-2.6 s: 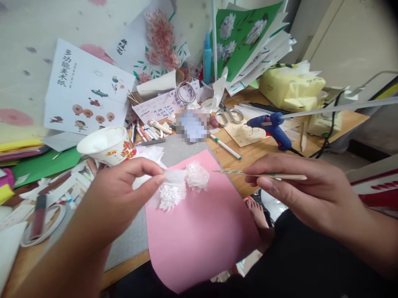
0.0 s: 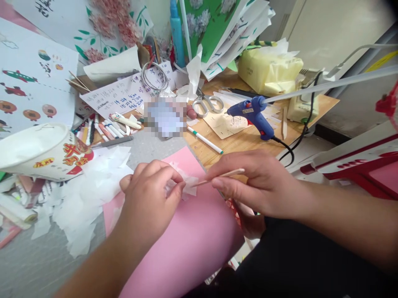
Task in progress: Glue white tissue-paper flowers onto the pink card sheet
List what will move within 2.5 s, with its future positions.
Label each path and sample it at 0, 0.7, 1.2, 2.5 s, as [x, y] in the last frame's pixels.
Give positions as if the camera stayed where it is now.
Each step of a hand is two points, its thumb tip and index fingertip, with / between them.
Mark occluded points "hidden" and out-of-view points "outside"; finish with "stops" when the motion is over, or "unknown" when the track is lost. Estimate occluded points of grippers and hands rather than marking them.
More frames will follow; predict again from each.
wooden craft stick: [218, 177] [213, 179] [205, 181] [202, 166]
small white tissue-paper piece: [190, 185] [182, 187] stops
left hand: [177, 180]/[178, 188] [165, 188]/[166, 173] [170, 203]/[172, 171] [164, 204]/[167, 168]
right hand: [213, 181]/[208, 190] [206, 182]/[200, 190] [200, 187]/[196, 186] [197, 171]/[198, 168]

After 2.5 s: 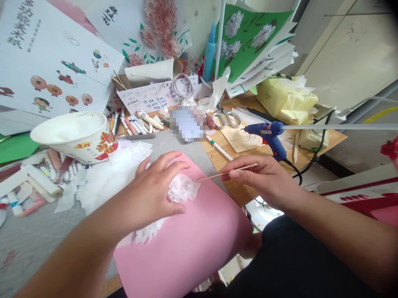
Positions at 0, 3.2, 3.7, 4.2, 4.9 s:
wooden craft stick: [226, 173] [207, 193] [212, 181] [209, 185] [203, 192]
small white tissue-paper piece: hidden hidden [121, 194] [123, 195] [170, 209]
left hand: [177, 202]/[185, 169] [164, 250]/[178, 235] [109, 195]/[116, 198] [112, 188]/[108, 198] [161, 201]/[159, 216]
right hand: [222, 177]/[222, 175] [206, 187]/[208, 193] [212, 179]/[212, 183] unknown

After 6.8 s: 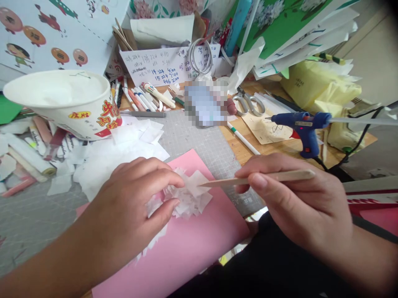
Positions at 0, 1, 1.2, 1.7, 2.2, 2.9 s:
wooden craft stick: [256, 180] [230, 180] [230, 200] [246, 180] [270, 186] [247, 176]
left hand: [170, 189]/[178, 189] [171, 198]/[188, 195] [170, 200]/[185, 199] [177, 203]/[194, 203] [187, 210]/[205, 202] [189, 215]/[208, 217]
right hand: [241, 175]/[241, 189] [222, 175]/[226, 195] [222, 192]/[214, 207] [236, 174]/[240, 194] [248, 183]/[255, 203] [240, 164]/[249, 182]

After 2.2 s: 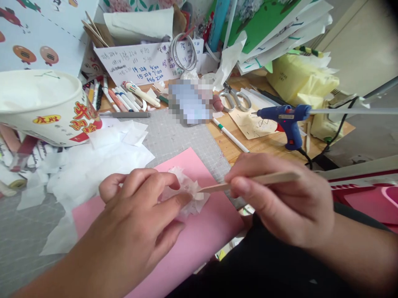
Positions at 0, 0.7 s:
wooden craft stick: [248, 183] [229, 173]
left hand: [173, 212]/[192, 202] [175, 218]/[194, 217]
right hand: [227, 181]/[233, 201] [220, 162]/[232, 179]

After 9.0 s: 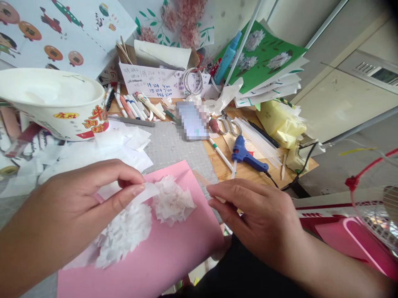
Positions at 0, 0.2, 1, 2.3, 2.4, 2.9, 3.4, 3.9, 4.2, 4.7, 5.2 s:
wooden craft stick: [204, 181] [204, 169] [231, 146] hidden hidden hidden [278, 174] [238, 180] [234, 193] [206, 202] [197, 198]
small white tissue-paper piece: hidden hidden [182, 167] [196, 169] [187, 157] [195, 125] [94, 105] [168, 196] [169, 200] [176, 198] [174, 192]
right hand: [216, 196]/[207, 195] [218, 181]/[209, 180] [249, 151]/[250, 150] [200, 208]/[203, 206] [200, 209]/[203, 207] [212, 191]/[209, 204] [289, 153]/[243, 162] [240, 168]/[226, 181] [232, 181]/[220, 198] [197, 201]/[196, 211] [182, 196]/[187, 208]

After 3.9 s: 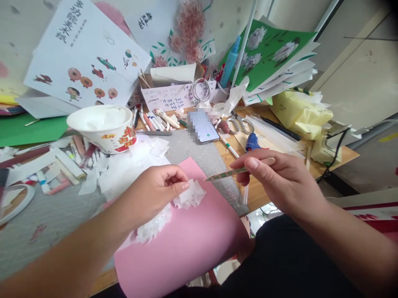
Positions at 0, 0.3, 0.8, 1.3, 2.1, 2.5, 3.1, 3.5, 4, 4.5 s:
wooden craft stick: [239, 170] [235, 180] [216, 191] [210, 189] [222, 181] [237, 168] [251, 168] [261, 169] [274, 170] [227, 181]
left hand: [190, 184]/[186, 190] [190, 187]/[183, 194] [192, 188]/[188, 196] [184, 186]/[184, 192] [192, 221]/[203, 235] [210, 255]/[222, 252] [192, 268]/[201, 261] [140, 271]/[167, 261] [142, 173]/[144, 182] [181, 173]/[185, 179]
right hand: [239, 159]/[234, 174] [232, 170]/[228, 188] [208, 190]/[209, 200] [196, 187]/[203, 199] [212, 172]/[221, 193] [231, 153]/[240, 177] [229, 185]/[238, 200] [227, 197]/[242, 217] [261, 173]/[251, 189] [220, 181]/[218, 196]

